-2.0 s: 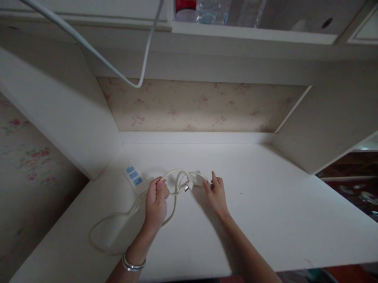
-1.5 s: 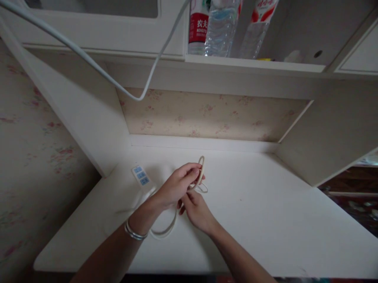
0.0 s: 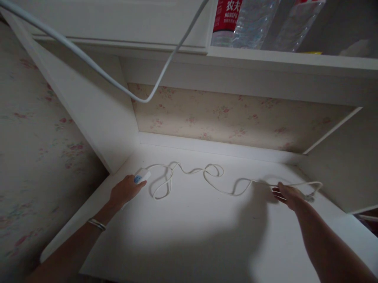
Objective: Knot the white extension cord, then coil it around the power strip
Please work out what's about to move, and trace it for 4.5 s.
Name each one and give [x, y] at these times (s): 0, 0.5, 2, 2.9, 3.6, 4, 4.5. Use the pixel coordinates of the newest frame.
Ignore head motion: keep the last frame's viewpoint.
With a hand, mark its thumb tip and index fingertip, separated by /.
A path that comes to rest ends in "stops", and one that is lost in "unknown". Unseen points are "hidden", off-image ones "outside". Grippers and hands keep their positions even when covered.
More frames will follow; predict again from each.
white power strip with cord: [137, 180] [121, 194] [114, 199] [125, 191] [137, 211] [131, 204] [118, 186]
left hand: [145, 181]/[136, 183] [152, 180]/[152, 176] [165, 162]/[166, 170] [132, 194]/[123, 182] [145, 216]/[143, 200] [135, 196]/[133, 185] unknown

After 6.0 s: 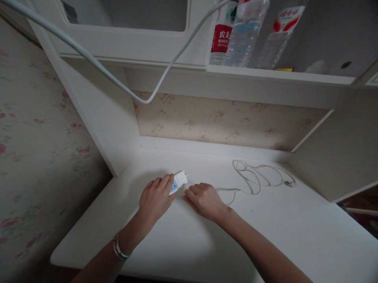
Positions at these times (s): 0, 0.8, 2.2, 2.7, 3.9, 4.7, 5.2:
white power strip with cord: [174, 185] [188, 210] [192, 198] [185, 187] [190, 191] [189, 194] [208, 224]
left hand: [173, 190]/[176, 177] [185, 215]/[193, 195] [190, 204]/[193, 186] [183, 191]/[186, 180] [192, 197]/[191, 182] [188, 202]/[187, 191] [203, 237]/[203, 219]
right hand: [184, 198]/[189, 199] [196, 190]/[200, 199] unknown

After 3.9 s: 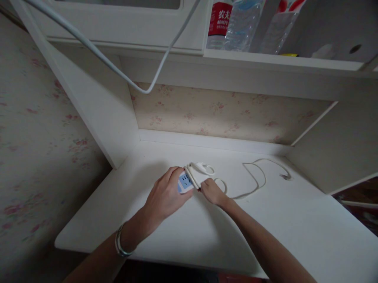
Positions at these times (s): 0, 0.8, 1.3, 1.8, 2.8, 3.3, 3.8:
white power strip with cord: [186, 182] [185, 184] [203, 213] [197, 198] [181, 181] [203, 216] [192, 186]
left hand: [187, 187]/[186, 172] [184, 193]/[184, 182] [197, 224]/[198, 208] [191, 206]/[195, 190] [176, 188]/[179, 176] [193, 225]/[200, 206] [185, 194]/[186, 181]
right hand: [195, 178]/[196, 190] [191, 196]/[197, 200] [196, 170]/[208, 183] [196, 181]/[198, 191] [201, 217]/[207, 224] [200, 172]/[211, 181] unknown

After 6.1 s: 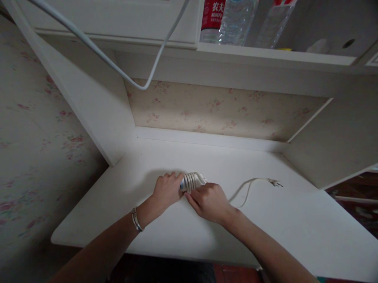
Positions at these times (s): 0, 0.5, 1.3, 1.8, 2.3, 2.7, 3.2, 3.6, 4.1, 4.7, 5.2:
white power strip with cord: [187, 182] [203, 211] [186, 173] [203, 202] [197, 181] [183, 169] [205, 213] [200, 190] [192, 177] [195, 197] [196, 196]
left hand: [182, 188]/[181, 180] [190, 216]/[193, 203] [176, 180]/[178, 173] [189, 208]/[195, 196] [182, 189]/[185, 177] [172, 176]/[175, 169] [192, 217]/[195, 205] [185, 198]/[190, 183] [181, 185]/[184, 177] [188, 200]/[192, 195] [188, 200]/[192, 187]
right hand: [188, 196]/[195, 202] [192, 170]/[205, 181] [197, 198]/[203, 206] [196, 171]/[204, 183] unknown

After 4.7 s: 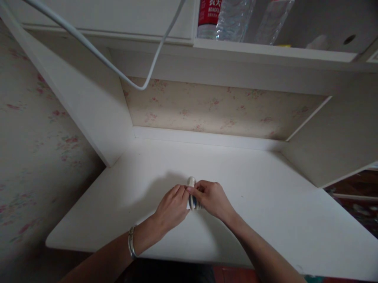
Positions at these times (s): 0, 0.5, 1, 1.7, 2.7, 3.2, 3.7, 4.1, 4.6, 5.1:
white power strip with cord: [193, 199] [194, 198] [191, 186] [206, 190] [260, 169] stops
left hand: [186, 201]/[190, 196] [187, 201]/[190, 188] [185, 197]/[180, 175] [206, 214]/[191, 187] [184, 215]/[186, 204] [184, 216]/[187, 205] [185, 215]/[188, 207] [183, 210]/[184, 209] [180, 183]/[180, 190] [180, 185]/[180, 193]
right hand: [191, 186]/[194, 193] [193, 190]/[187, 185] [199, 205]/[197, 200] [206, 195]/[208, 187] [263, 169]/[260, 168] unknown

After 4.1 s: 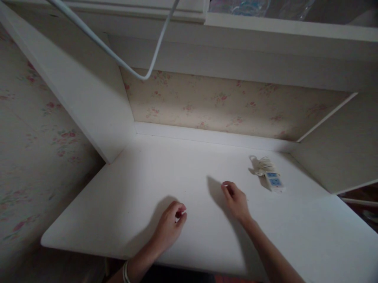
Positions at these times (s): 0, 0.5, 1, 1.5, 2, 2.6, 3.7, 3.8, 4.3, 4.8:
left hand: [185, 213]/[186, 212] [182, 184]/[182, 191] [183, 186]/[181, 195] stops
right hand: [223, 187]/[222, 185] [181, 188]/[179, 199] stops

